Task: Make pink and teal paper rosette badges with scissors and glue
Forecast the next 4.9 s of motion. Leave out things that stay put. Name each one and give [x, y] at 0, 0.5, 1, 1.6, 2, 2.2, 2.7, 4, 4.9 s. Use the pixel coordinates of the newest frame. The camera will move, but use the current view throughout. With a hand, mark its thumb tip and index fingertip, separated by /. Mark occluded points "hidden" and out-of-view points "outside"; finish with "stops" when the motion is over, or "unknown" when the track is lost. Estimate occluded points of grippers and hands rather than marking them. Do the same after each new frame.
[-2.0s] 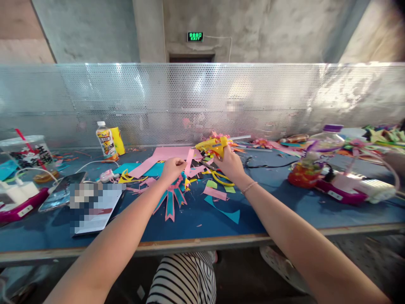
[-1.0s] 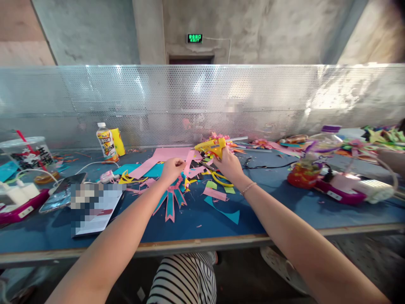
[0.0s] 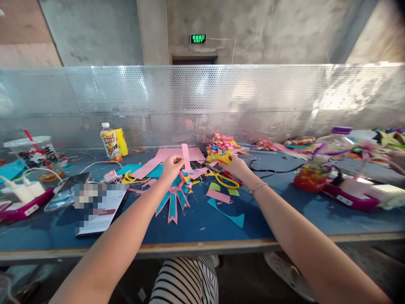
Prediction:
yellow hot glue gun: [221, 158] [230, 170] [230, 170] [217, 166] [234, 171] stops
short pink paper strip: [186, 157] [187, 155] [190, 157] [180, 151] [193, 157] [196, 157] [195, 160] [198, 162] [200, 161]
left hand: [185, 160]/[185, 162] [186, 159]/[185, 159] [190, 161]/[188, 162] [181, 155]/[180, 156] [194, 162]/[192, 162] [196, 163]/[194, 163] [194, 161]/[194, 161] [194, 166]/[198, 163] [197, 164]/[196, 164]
right hand: [221, 164]/[226, 160] [192, 173]/[192, 173] [191, 172]/[197, 176] [209, 165]/[204, 165] [203, 168]/[197, 166] [203, 168]/[198, 170] [200, 171]/[195, 174] [199, 162]/[202, 164] [202, 160]/[205, 164]

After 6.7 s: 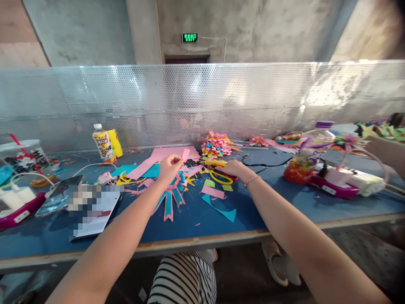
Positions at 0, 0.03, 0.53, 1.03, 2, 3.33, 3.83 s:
yellow hot glue gun: [219, 164] [219, 164] [214, 143] [211, 146] hidden [232, 166] [232, 166]
short pink paper strip: [185, 156] [185, 156] [186, 159] [187, 160] [181, 152] [192, 162] [205, 146]
pink and teal paper rosette: [173, 186] [173, 186] [173, 186] [173, 186] [173, 186] [172, 181] [173, 162]
left hand: [184, 159]/[183, 161] [184, 159]/[183, 162] [185, 162]/[184, 164] [186, 162]/[186, 165] [181, 157]/[178, 158] [175, 172]/[172, 169] [173, 156]/[168, 152]

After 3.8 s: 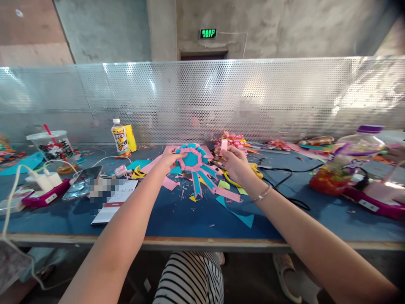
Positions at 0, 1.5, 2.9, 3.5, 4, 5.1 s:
pink and teal paper rosette: [192, 160] [206, 148] [204, 148] [199, 164] [201, 158] [201, 149]
left hand: [189, 154]/[183, 150] [197, 145]/[192, 148] [205, 153]/[197, 149] unknown
right hand: [222, 151]/[223, 153] [204, 163]/[204, 162] [212, 164]/[208, 159] [214, 170]/[203, 165] [211, 169]/[204, 164] [206, 165]/[211, 167]

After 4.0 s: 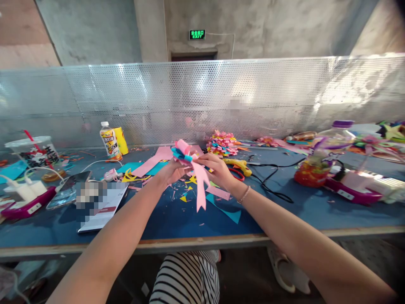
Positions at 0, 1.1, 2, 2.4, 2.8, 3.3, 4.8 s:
pink and teal paper rosette: [187, 158] [189, 149] [196, 151] [196, 152] [195, 152] [183, 159] [194, 159]
left hand: [190, 162]/[189, 152] [185, 151]/[179, 153] [192, 155]/[185, 151] [192, 156]/[184, 150] [191, 155]/[183, 148] [178, 155]/[174, 147] [188, 162]/[184, 150]
right hand: [199, 169]/[193, 164] [195, 164]/[200, 166] [199, 160]/[201, 161] [200, 161]/[200, 161] [199, 161]/[199, 163] [218, 148]/[210, 150] [202, 159]/[206, 156]

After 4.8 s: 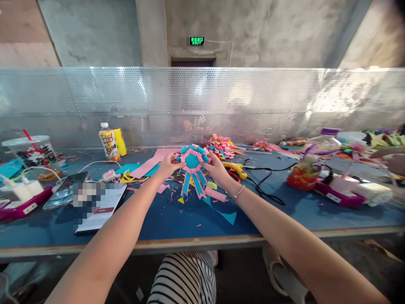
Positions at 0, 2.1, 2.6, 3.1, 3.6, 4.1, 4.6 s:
yellow hot glue gun: [236, 169] [233, 166] [231, 162] [229, 158] [228, 154] [231, 160] [235, 166]
pink and teal paper rosette: [192, 161] [185, 188] [184, 184] [184, 184] [184, 184] [166, 183] [180, 191]
left hand: [186, 164]/[183, 153] [200, 179]/[199, 181] [156, 183]/[155, 178] [151, 179]/[154, 176] [181, 170]/[181, 166] [169, 174]/[171, 167] [185, 181]/[180, 181]
right hand: [200, 162]/[203, 158] [236, 173]/[238, 173] unknown

